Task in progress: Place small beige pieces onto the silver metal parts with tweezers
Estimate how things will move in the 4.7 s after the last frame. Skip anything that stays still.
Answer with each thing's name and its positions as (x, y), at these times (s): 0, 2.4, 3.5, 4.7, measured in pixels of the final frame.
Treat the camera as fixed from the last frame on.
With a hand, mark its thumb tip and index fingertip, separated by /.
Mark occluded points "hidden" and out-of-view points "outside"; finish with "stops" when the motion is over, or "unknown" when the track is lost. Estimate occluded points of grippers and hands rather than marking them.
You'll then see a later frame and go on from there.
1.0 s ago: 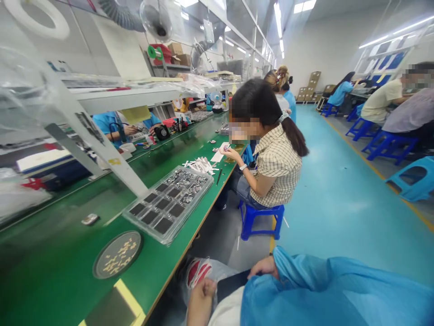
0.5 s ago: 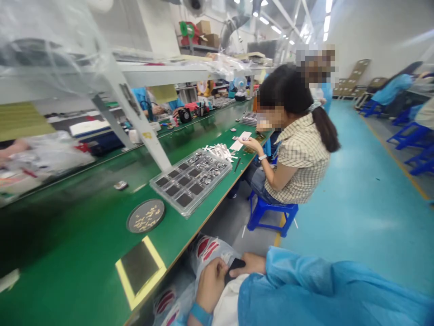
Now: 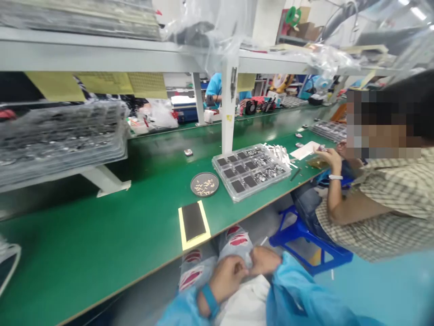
small silver metal casing: (189, 153) (177, 167) (192, 211) (192, 209)
black tweezers: (296, 174) (294, 152) (222, 196) (226, 201)
left hand: (245, 273)/(247, 276) (186, 169)/(178, 161) (194, 203)/(194, 203) (193, 202)/(194, 201)
right hand: (247, 278)/(257, 267) (290, 141)/(289, 150) (202, 195)/(206, 192) (203, 197)/(207, 194)

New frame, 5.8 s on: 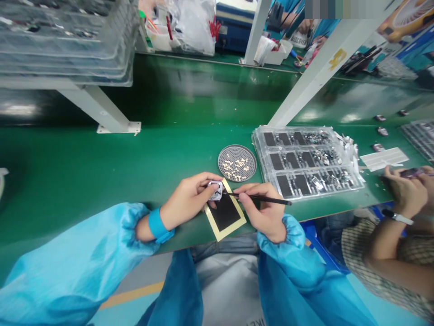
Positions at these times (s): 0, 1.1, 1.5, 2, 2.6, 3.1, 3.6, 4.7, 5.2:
small silver metal casing: (215, 190) (214, 191) (210, 180) (215, 184) (217, 195) (219, 190) (215, 202) (224, 187) (224, 187)
black tweezers: (258, 198) (252, 198) (268, 205) (333, 131) (330, 135) (264, 197) (230, 192) (249, 186) (248, 183)
small dark circuit component: hidden hidden hidden hidden hidden (248, 201) (227, 203) (224, 188) (224, 188)
left hand: (221, 186)/(222, 180) (218, 181)/(225, 177) (218, 181)/(216, 169) (228, 182)/(220, 174) (228, 190)/(224, 189) (219, 178)/(224, 179) (227, 200)/(227, 201) (221, 199)/(227, 176) (224, 195)/(228, 176)
right hand: (240, 197)/(248, 195) (237, 202)/(244, 200) (265, 207)/(259, 217) (324, 137)/(324, 129) (320, 135)/(315, 135) (243, 209)/(244, 203) (223, 216)/(219, 187) (231, 191)/(232, 197) (230, 190)/(233, 198)

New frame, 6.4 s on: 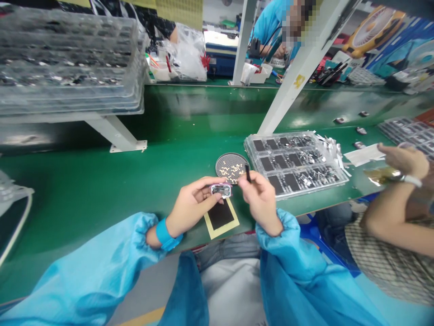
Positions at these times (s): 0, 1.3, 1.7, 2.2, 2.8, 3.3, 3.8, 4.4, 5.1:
black tweezers: (248, 176) (252, 186) (250, 185) (254, 192) (243, 183) (239, 182) (238, 182) (237, 187) (243, 167)
left hand: (223, 196)/(225, 182) (223, 198)/(226, 180) (222, 196)/(224, 177) (224, 198)/(224, 177) (223, 192)/(224, 181) (224, 192)/(227, 183) (223, 190)/(223, 183) (221, 192)/(224, 186) (221, 187)/(221, 183)
right hand: (239, 180)/(239, 182) (245, 182)/(241, 184) (246, 182)/(242, 184) (246, 191)/(241, 192) (223, 189)/(225, 186) (219, 188)/(225, 190) (221, 184)/(223, 185) (225, 192)/(225, 190) (239, 167)/(238, 169)

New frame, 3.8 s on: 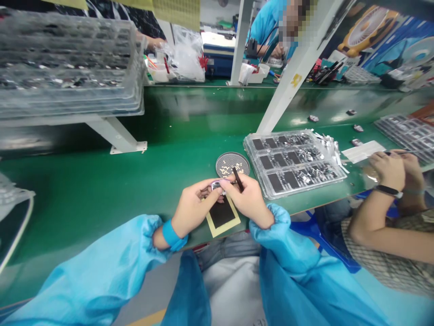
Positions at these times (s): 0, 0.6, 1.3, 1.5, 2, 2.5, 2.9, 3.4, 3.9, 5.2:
small silver metal casing: (218, 187) (216, 189) (218, 184) (219, 178) (243, 157) (214, 126) (203, 125) (173, 127) hidden (160, 121)
black tweezers: (239, 180) (238, 185) (243, 166) (247, 174) (244, 193) (240, 193) (239, 198) (240, 200) (237, 199) (238, 203)
small dark circuit component: hidden hidden (218, 186) (215, 181) (204, 162) (192, 131) hidden hidden hidden hidden
left hand: (224, 188)/(224, 182) (222, 191)/(225, 185) (222, 186)/(222, 182) (219, 181)/(218, 177) (209, 163)/(206, 156) (193, 133)/(189, 126) (195, 139)/(195, 130) stops
right hand: (222, 183)/(224, 183) (226, 191)/(226, 188) (239, 166)/(238, 168) (238, 173)/(237, 181) (238, 195)/(237, 205) (237, 199)/(233, 204) (234, 200)/(236, 211) (231, 204)/(238, 211) (231, 200)/(235, 210) (230, 202)/(240, 212)

